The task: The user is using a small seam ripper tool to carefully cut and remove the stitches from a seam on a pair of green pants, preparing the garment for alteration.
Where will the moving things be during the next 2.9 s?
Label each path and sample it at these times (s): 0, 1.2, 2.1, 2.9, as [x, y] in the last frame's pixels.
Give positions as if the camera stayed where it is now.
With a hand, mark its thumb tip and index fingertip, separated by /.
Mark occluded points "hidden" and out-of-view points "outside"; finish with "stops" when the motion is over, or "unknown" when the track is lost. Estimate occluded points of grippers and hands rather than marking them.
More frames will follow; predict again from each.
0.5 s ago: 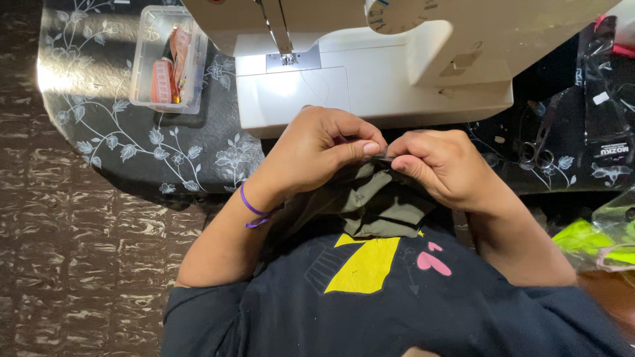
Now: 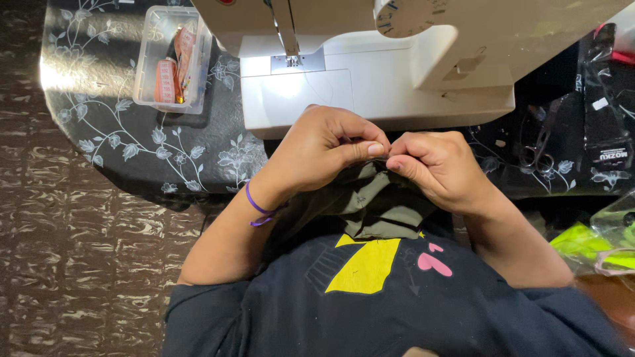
olive green pants: [367, 197] [356, 194] [335, 199] [375, 196]
small seam-cutting tool with yellow handle: hidden [424, 172] [413, 181] [428, 199]
left hand: [386, 152]/[387, 149] [348, 151]/[355, 153] [282, 127]/[280, 123] [370, 179]/[372, 182]
right hand: [392, 157]/[387, 166] [384, 191]/[394, 165] [383, 209]/[395, 178] [416, 174]/[421, 176]

